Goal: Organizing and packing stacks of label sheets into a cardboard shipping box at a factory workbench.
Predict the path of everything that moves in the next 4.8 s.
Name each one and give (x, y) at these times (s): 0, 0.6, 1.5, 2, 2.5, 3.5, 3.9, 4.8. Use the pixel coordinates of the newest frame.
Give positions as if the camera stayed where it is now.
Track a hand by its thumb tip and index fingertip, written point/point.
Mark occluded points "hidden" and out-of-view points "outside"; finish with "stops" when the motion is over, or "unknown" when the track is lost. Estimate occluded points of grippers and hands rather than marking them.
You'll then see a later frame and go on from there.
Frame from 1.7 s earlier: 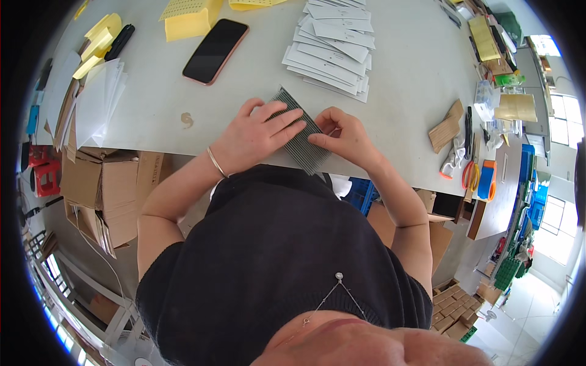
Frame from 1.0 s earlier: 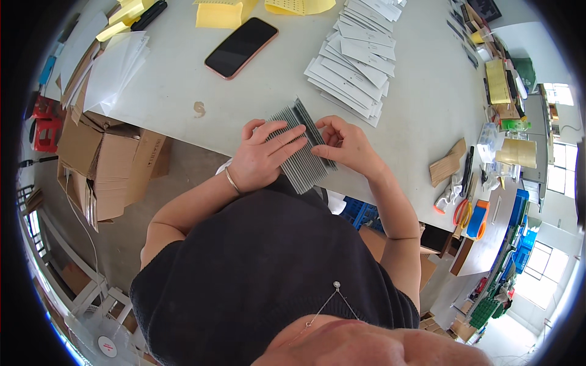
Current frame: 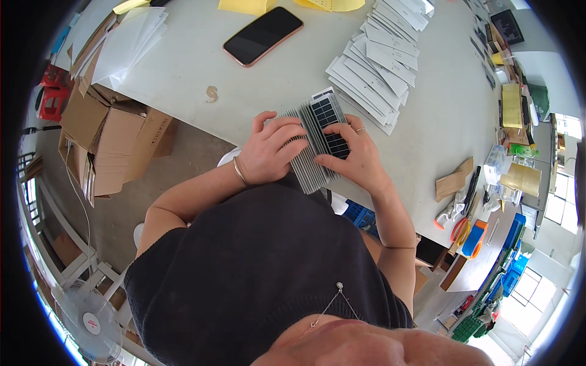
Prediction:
left hand: (287, 149)/(304, 145) (289, 151)/(305, 142) (291, 151)/(301, 145) (290, 151)/(305, 143) (292, 152)/(298, 147) (291, 149)/(301, 146) (303, 144)/(333, 130) (307, 149)/(333, 123)
right hand: (316, 160)/(329, 130) (314, 162)/(326, 129) (318, 161)/(327, 129) (324, 156)/(320, 132) (315, 166)/(321, 135) (328, 154)/(327, 118) (327, 163)/(328, 119) (384, 102)/(384, 96)

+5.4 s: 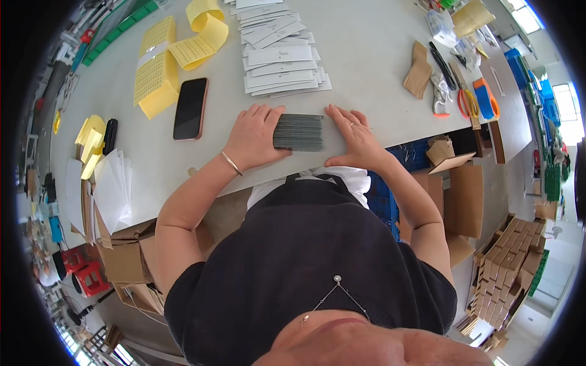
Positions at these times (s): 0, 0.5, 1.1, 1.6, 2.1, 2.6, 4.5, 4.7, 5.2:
stack of thin grey-edged panels: (293, 133) (348, 134) (332, 137) (327, 149) (396, 168) (437, 218) (406, 196) (404, 196) (396, 195)
left hand: (287, 150)/(284, 108) (333, 152)/(345, 108) (314, 152)/(323, 92) (314, 160)/(339, 114) (381, 175)/(411, 129) (389, 136)/(413, 122) (390, 132)/(408, 120) stops
right hand: (326, 158)/(332, 102) (355, 159)/(384, 113) (336, 164)/(384, 124) (337, 177)/(364, 142) (408, 194)/(431, 171) (433, 225)/(444, 213) (409, 201)/(416, 197) (419, 203)/(418, 199) (420, 203)/(405, 201)

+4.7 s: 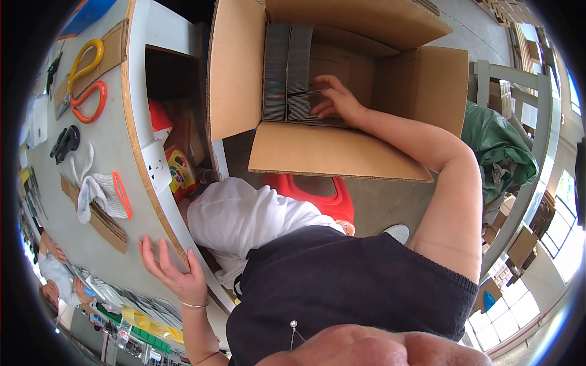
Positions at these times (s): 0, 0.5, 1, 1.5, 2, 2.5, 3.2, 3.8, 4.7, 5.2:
right hand: (320, 92)/(314, 82) (324, 77)/(316, 86) (317, 88)/(312, 97) (311, 118)/(313, 119) (304, 117)/(305, 118) (305, 123)/(305, 119) (300, 120)/(302, 114) (309, 86)/(309, 87) (317, 29)/(303, 36) (298, 29)/(305, 33)

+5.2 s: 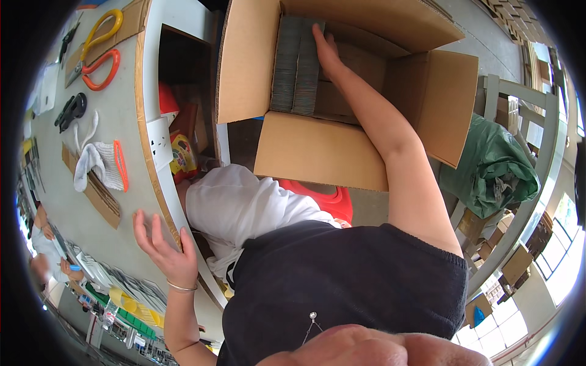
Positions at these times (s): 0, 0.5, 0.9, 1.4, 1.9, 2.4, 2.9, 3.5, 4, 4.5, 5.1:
left hand: (176, 230)/(154, 213) (176, 228)/(155, 213) (176, 230)/(154, 214) (183, 224)/(159, 209) (196, 199)/(169, 185) (236, 248)/(221, 243) (229, 274)/(213, 266) (216, 226)/(187, 207) (220, 239)/(208, 222) (219, 240)/(208, 224) (220, 235)/(201, 216)
right hand: (313, 24)/(320, 29) (315, 48)/(296, 59) (295, 77)/(287, 88) (301, 102)/(297, 96) (324, 40)/(337, 30) outside outside outside outside (273, 1)/outside outside

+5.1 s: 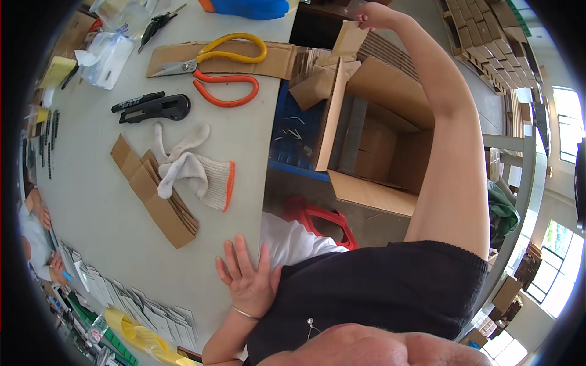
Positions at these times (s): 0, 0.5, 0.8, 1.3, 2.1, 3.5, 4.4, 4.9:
narrow cardboard strip: (349, 41) (389, 133) (363, 119) (356, 121) hidden hidden hidden hidden
left hand: (276, 267)/(264, 248) (271, 260)/(257, 240) (269, 260)/(257, 239) (270, 260)/(256, 240) (272, 262)/(257, 242) (284, 241)/(273, 233) outside outside
right hand: (362, 30)/(360, 26) (410, 110)/(407, 109) (373, 115)/(370, 113) (357, 110)/(364, 102) (359, 104)/(352, 106) (366, 11)/(363, 7) outside outside

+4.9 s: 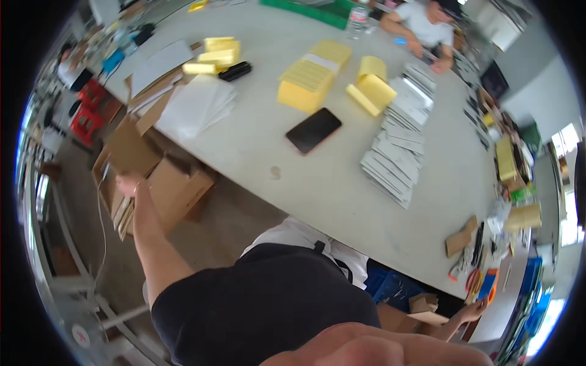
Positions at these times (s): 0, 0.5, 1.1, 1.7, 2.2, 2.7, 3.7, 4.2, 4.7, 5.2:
large rectangular cardboard sheet: (131, 151) (257, 70) (441, 319) (390, 352) (390, 332) (383, 329) hidden hidden hidden hidden
left hand: (125, 166)/(121, 173) (210, 104)/(210, 105) (414, 268)/(420, 264) (403, 271)/(411, 267) (399, 270)/(408, 266) (398, 268)/(408, 265) (398, 254)/(408, 252) (397, 256)/(410, 249) (396, 266)/(409, 261) (399, 285)/(405, 281)
right hand: (481, 301)/(485, 298) (457, 282)/(461, 275) (436, 329)/(439, 325) (396, 351)/(394, 351) (395, 327)/(387, 329) (394, 323)/(386, 324) (394, 322)/(381, 320) (395, 323)/(382, 322) (393, 322)/(384, 319) (434, 312)/(440, 310)

